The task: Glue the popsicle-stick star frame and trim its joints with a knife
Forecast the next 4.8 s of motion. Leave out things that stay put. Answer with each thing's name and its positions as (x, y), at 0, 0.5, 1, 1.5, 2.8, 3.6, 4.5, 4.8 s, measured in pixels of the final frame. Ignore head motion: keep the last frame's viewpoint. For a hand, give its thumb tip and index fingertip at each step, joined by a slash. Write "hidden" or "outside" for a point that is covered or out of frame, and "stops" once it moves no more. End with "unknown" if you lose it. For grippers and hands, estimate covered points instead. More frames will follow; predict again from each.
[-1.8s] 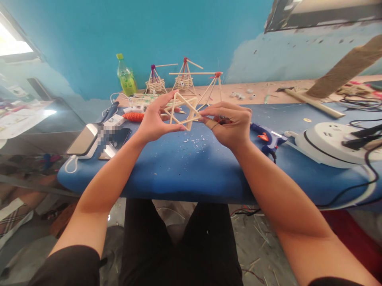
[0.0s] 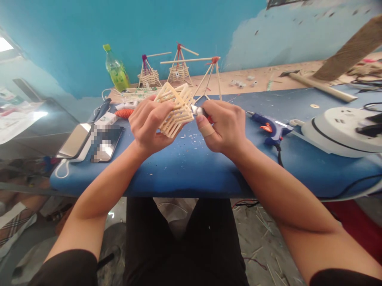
wooden stick star frame: (174, 109) (180, 114) (170, 107) (173, 109) (178, 113) (177, 116) (174, 117) (179, 124)
red utility knife: (200, 112) (229, 84) (198, 114) (200, 111) (200, 108) (201, 114) (199, 110) (205, 109)
left hand: (185, 120)/(168, 112) (192, 134)/(166, 106) (188, 119)/(158, 101) (197, 121)/(162, 103) (190, 103)/(169, 108) (184, 99)/(171, 113) (188, 110)/(170, 115) (192, 112)/(174, 121)
right hand: (195, 116)/(210, 123) (217, 88)/(222, 106) (190, 119)/(203, 124) (191, 116)/(205, 122) (194, 113)/(205, 119) (193, 118)/(209, 122) (199, 108)/(211, 116) (208, 94)/(213, 108)

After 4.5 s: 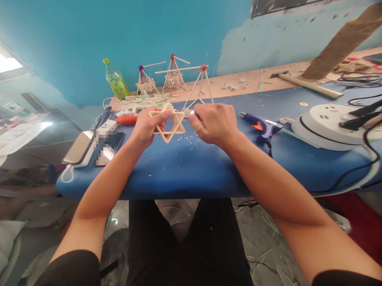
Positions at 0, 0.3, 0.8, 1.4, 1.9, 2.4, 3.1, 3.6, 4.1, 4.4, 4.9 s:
wooden stick star frame: (168, 122) (173, 128) (173, 124) (176, 123) (177, 126) (176, 124) (175, 120) (176, 124) (175, 122) (173, 123) (173, 125)
red utility knife: (192, 114) (197, 113) (208, 111) (207, 115) (207, 114) (208, 113) (208, 119) (215, 110) (217, 110) (216, 111) (212, 115)
left hand: (180, 115)/(165, 120) (183, 117)/(169, 125) (183, 114)/(168, 120) (175, 102)/(180, 114) (176, 104)/(183, 113) (176, 113)/(179, 123) (177, 132)/(179, 110) (176, 141)/(182, 113) (182, 146)/(183, 113) (181, 140)/(182, 114) (184, 142)/(183, 124)
right hand: (191, 112)/(204, 119) (197, 99)/(204, 111) (183, 114)/(188, 116) (180, 115)/(181, 105) (180, 114)/(190, 114) (184, 109)/(191, 114) (200, 102)/(194, 117) (193, 118)/(197, 120) (192, 116)/(194, 118) (190, 115)/(191, 118) (192, 123)/(192, 123)

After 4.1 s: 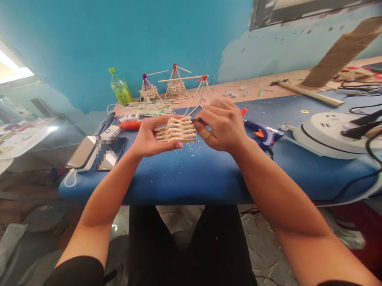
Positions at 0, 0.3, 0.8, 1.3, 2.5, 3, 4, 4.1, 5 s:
wooden stick star frame: (177, 130) (175, 130) (175, 132) (173, 132) (172, 132) (172, 132) (171, 134) (171, 134) (170, 144)
red utility knife: (218, 118) (216, 119) (213, 122) (213, 122) (213, 123) (212, 123) (212, 123) (212, 123) (227, 104)
left hand: (183, 152)/(185, 120) (183, 146)/(183, 122) (186, 149)/(184, 131) (184, 147)/(182, 129) (184, 145)/(177, 135) (185, 143)/(176, 137) (184, 142)/(173, 140) (184, 141)/(173, 139) (185, 148)/(174, 144)
right hand: (193, 123)/(196, 125) (191, 122)/(192, 125) (193, 130)/(193, 130) (191, 126)/(191, 130) (191, 127)/(192, 131) (191, 127)/(193, 130) (191, 128)/(192, 132) (191, 128)/(192, 132) (210, 107)/(216, 115)

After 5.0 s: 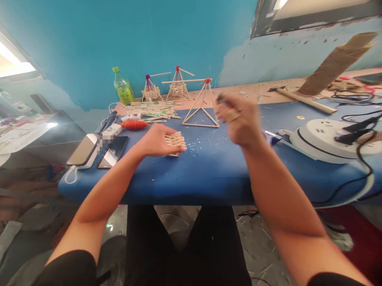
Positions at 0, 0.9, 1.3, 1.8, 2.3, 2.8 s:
wooden stick star frame: (173, 143) (181, 133) (183, 135) (178, 129) (175, 126) (181, 134)
red utility knife: (230, 107) (211, 120) (214, 117) (222, 119) (216, 117) (206, 121)
left hand: (187, 148)/(176, 143) (192, 147)/(193, 124) (186, 139)/(193, 123) (178, 134)/(186, 119) (184, 139)/(181, 120) (186, 137)/(182, 130)
right hand: (213, 109)/(218, 117) (196, 127)/(200, 128) (193, 124)/(200, 128) (205, 120)/(213, 120) (200, 124)/(202, 121) (199, 121)/(201, 129)

